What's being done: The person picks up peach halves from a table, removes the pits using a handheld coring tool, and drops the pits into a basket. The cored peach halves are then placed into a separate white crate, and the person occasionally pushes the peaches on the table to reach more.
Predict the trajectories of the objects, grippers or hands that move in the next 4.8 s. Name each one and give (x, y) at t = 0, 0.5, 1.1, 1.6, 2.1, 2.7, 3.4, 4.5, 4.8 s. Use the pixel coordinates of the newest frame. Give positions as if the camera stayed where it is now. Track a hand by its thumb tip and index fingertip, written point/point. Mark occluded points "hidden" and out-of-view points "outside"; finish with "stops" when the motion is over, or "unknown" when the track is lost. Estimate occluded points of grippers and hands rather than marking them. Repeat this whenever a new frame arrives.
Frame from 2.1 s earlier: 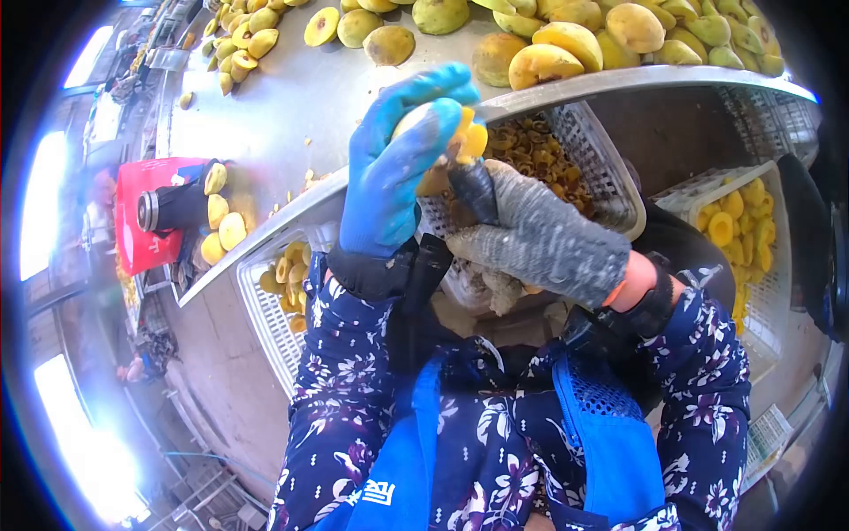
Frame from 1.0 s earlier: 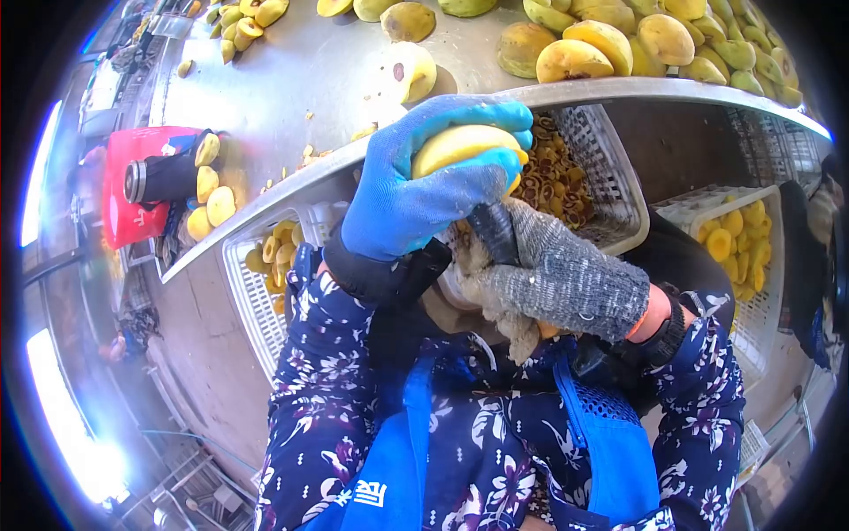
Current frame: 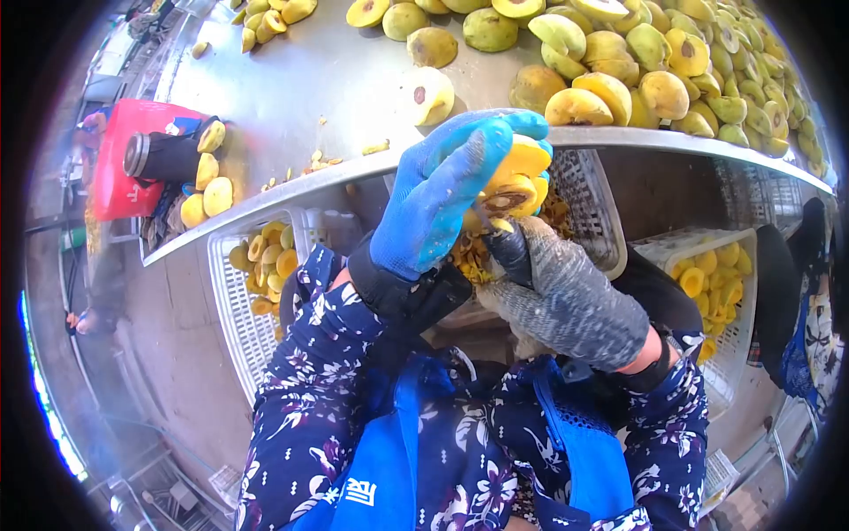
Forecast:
black-handled coring tool: (509, 250) (525, 252) (513, 200) (513, 164) (503, 166) (484, 185) (491, 232) (499, 257) (515, 275)
yellow peach half: (513, 175) (288, 218) hidden hidden hidden hidden hidden hidden hidden
yellow peach half: (428, 97) (428, 97) (442, 106) (470, 123) (484, 136) (483, 155) (485, 194) (485, 185) (495, 191)
left hand: (483, 120)/(525, 126) (297, 207)/(291, 171) (440, 120)/(452, 89) (452, 72)/(481, 72) (443, 80)/(494, 84) (465, 108)/(487, 101) (512, 158)/(521, 168) (525, 188)/(540, 186) (526, 195)/(558, 193)
right hand: (484, 294)/(492, 244) (544, 253)/(545, 251) (500, 232)/(509, 201) (491, 198)/(508, 155) (487, 188)/(501, 163) (462, 215)/(483, 186) (474, 277)/(470, 224) (483, 300)/(475, 262) (514, 343)/(488, 325)

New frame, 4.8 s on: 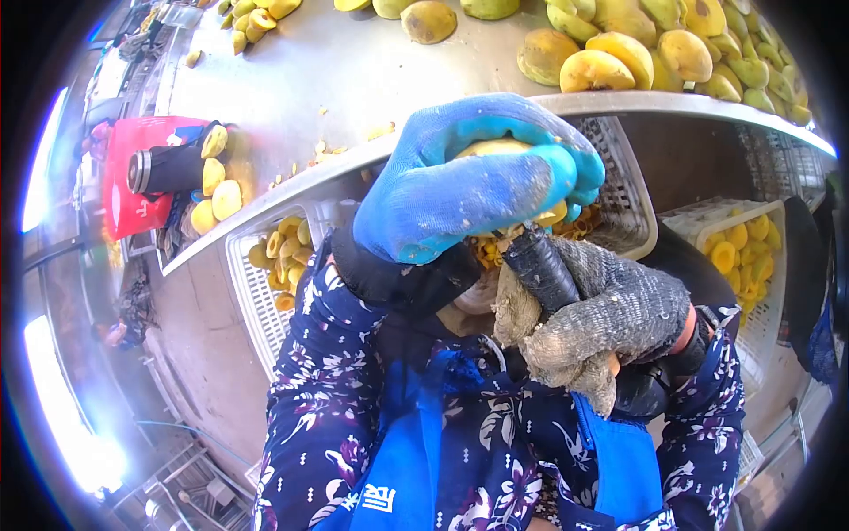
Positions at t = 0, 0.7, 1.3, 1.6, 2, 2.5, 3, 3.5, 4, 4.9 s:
black-handled coring tool: (537, 267) (542, 224) (526, 221) (522, 190) (510, 141) (500, 143) (491, 165) (515, 129) (517, 137) (495, 179)
yellow peach half: (507, 170) (289, 230) hidden hidden hidden hidden hidden hidden hidden hidden
yellow peach half: (428, 21) (428, 21) (439, 17) (409, 22) (433, 91) (463, 106) (472, 122) (488, 98) (485, 96) (495, 126)
left hand: (542, 173)/(582, 168) (292, 206)/(294, 185) (446, 33)/outside (421, 11)/(412, 1) (366, 38)/(449, 33) (410, 53)/(475, 39) (435, 59)/(474, 49) (440, 43)/(479, 27) (443, 57)/(476, 34) (462, 74)/(501, 62)
right hand: (537, 348)/(508, 324) (566, 227)/(558, 215) (556, 226)/(551, 223) (523, 204)/(529, 191) (495, 189)/(509, 132) (490, 167)/(504, 145) (471, 191)/(485, 163) (518, 157)/(521, 131) (513, 165)/(519, 132) (481, 216)/(489, 168)

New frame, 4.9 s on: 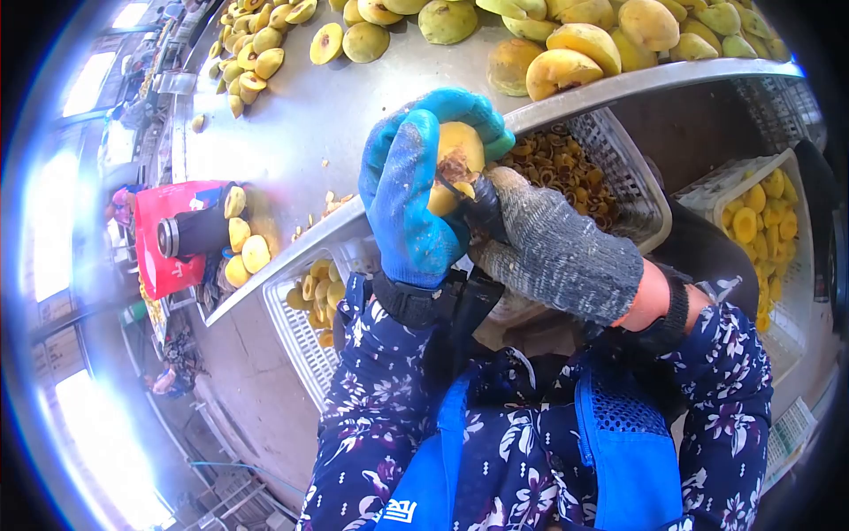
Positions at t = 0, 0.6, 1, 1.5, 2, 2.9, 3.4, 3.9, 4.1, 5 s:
black-handled coring tool: (480, 206) (494, 239) (503, 243) (499, 194) (536, 215) (529, 182) (484, 149) (490, 159) (486, 161) (500, 213)
yellow peach half: (455, 165) (477, 177) (474, 185) (454, 192) (310, 312) hidden hidden hidden hidden hidden
yellow-green peach half: (365, 41) (365, 41) (365, 41) (365, 41) (365, 41) (285, 151) (428, 135) (456, 139) (456, 141) (480, 169)
left hand: (411, 126)/(453, 97) (446, 129)/(504, 126) (437, 120)/(518, 126) (414, 133)/(461, 129) (286, 172)/(277, 138) (232, 146)/(286, 110) (377, 93)/(429, 71) (416, 97)/(442, 70) (418, 98)/(438, 72) (466, 128)/(497, 112)
right hand: (474, 243)/(474, 195) (487, 317)/(476, 294) (499, 319)/(480, 305) (532, 203)/(532, 189) (565, 217)/(564, 217) (527, 215)/(528, 176) (477, 183)/(487, 147) (483, 188)/(494, 158) (479, 191)/(489, 162) (490, 257)/(489, 198)

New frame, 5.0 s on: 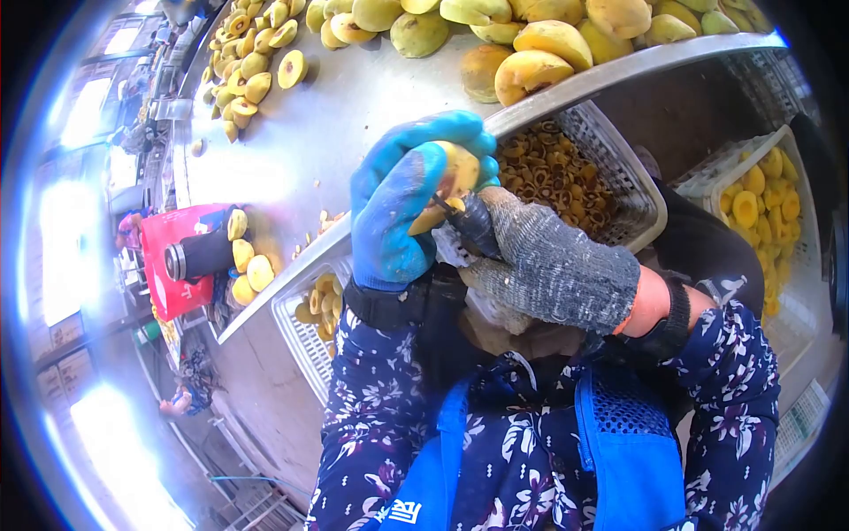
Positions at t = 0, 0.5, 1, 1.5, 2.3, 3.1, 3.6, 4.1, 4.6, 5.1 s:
black-handled coring tool: (474, 223) (484, 264) (485, 276) (491, 273) (500, 304) (517, 221) (538, 244) (491, 225) (445, 150) (470, 160)
yellow-green peach half: (447, 183) (452, 216) (438, 214) (435, 213) (456, 219) (377, 247) hidden hidden hidden hidden
yellow peach half: (292, 68) (292, 68) (292, 68) (292, 68) (292, 68) (292, 68) (292, 68) (322, 72) (403, 107) (430, 139)
left hand: (421, 148)/(458, 125) (464, 199)/(500, 179) (445, 208)/(500, 173) (437, 192)/(492, 157) (477, 234)/(524, 190) (340, 197)/(381, 169) (255, 161)/(234, 146) (322, 65)/(309, 56) (360, 98)/(368, 69) (409, 120)/(400, 91)
right hand: (466, 267)/(463, 209) (477, 332)/(474, 306) (470, 337)/(481, 319) (476, 344)/(479, 321) (487, 374)/(493, 355) (518, 236)/(500, 214) (560, 239)/(554, 231) (502, 239)/(499, 217) (426, 200)/(436, 149) (466, 166)/(478, 154)

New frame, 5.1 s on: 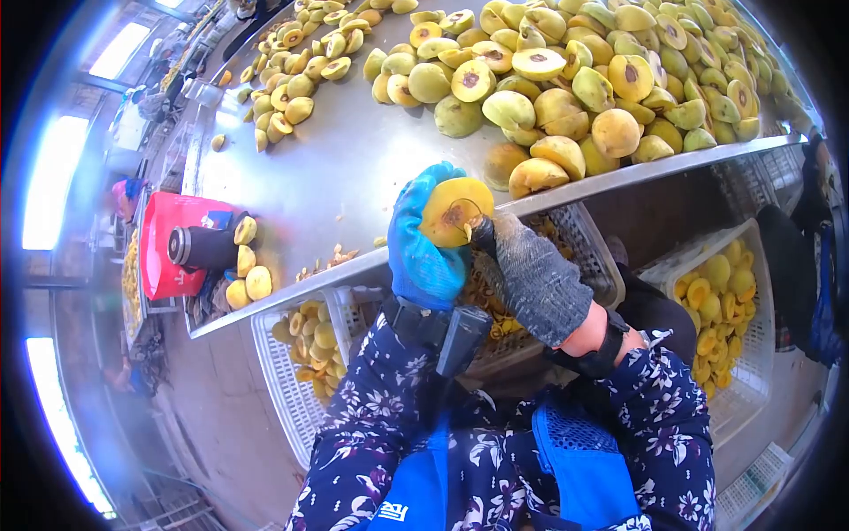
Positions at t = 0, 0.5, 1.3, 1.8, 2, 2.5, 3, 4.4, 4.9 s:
black-handled coring tool: (482, 235) (474, 242) (473, 265) (485, 299) (485, 294) (524, 309) (538, 272) (569, 182) (554, 184)
yellow peach half: (456, 212) (456, 216) (462, 232) (481, 260) (482, 251) (316, 286) hidden hidden hidden
bunch of peach halves: (435, 73) (435, 73) (435, 73) (435, 73) (435, 73) (435, 73) (435, 73) (451, 146) (360, 189)
left hand: (450, 198)/(445, 171) (419, 185)/(462, 171) (421, 194)/(463, 184) (465, 215)/(502, 228) (444, 198)/(499, 211) (312, 270)/(317, 258) (397, 45)/(377, 24) (480, 50)/(485, 33) (419, 4)/outside
right hand: (480, 240)/(487, 231) (470, 255)/(484, 244) (463, 282)/(471, 258) (478, 345)/(472, 327) (481, 341)/(473, 334) (544, 305)/(544, 304) (537, 280)/(538, 261) (559, 182)/(554, 161) (537, 201)/(536, 169)

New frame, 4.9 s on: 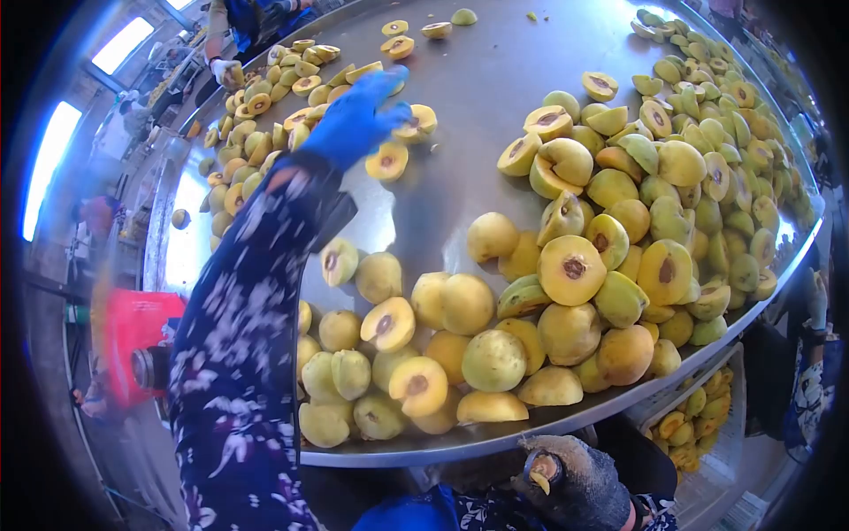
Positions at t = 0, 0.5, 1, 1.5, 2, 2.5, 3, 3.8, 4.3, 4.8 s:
black-handled coring tool: (543, 470) (537, 512) (499, 521) (450, 488) (440, 485) (439, 472) (438, 485) (444, 499) (441, 517) outside
yellow peach half: (414, 122) (414, 208) (419, 404) (408, 473) (405, 454) (406, 470) (415, 481) (427, 480) (410, 479) (424, 481)
left hand: (406, 113)/(402, 69) (421, 221)/(426, 188) (402, 446)/(412, 404) (349, 495)/(402, 479) (354, 471)/(394, 447) (359, 491)/(400, 465) (382, 504)/(415, 476) (423, 499)/(444, 476) (438, 510)/(440, 491) (442, 529)/(458, 492)
right hand: (520, 484)/(528, 451) (521, 517)/(528, 485) outside/(488, 511) (419, 513)/(427, 470) (429, 499)/(441, 479) (434, 492)/(436, 470) (427, 500)/(438, 481) (435, 520)/(436, 493) outside/(417, 506) outside

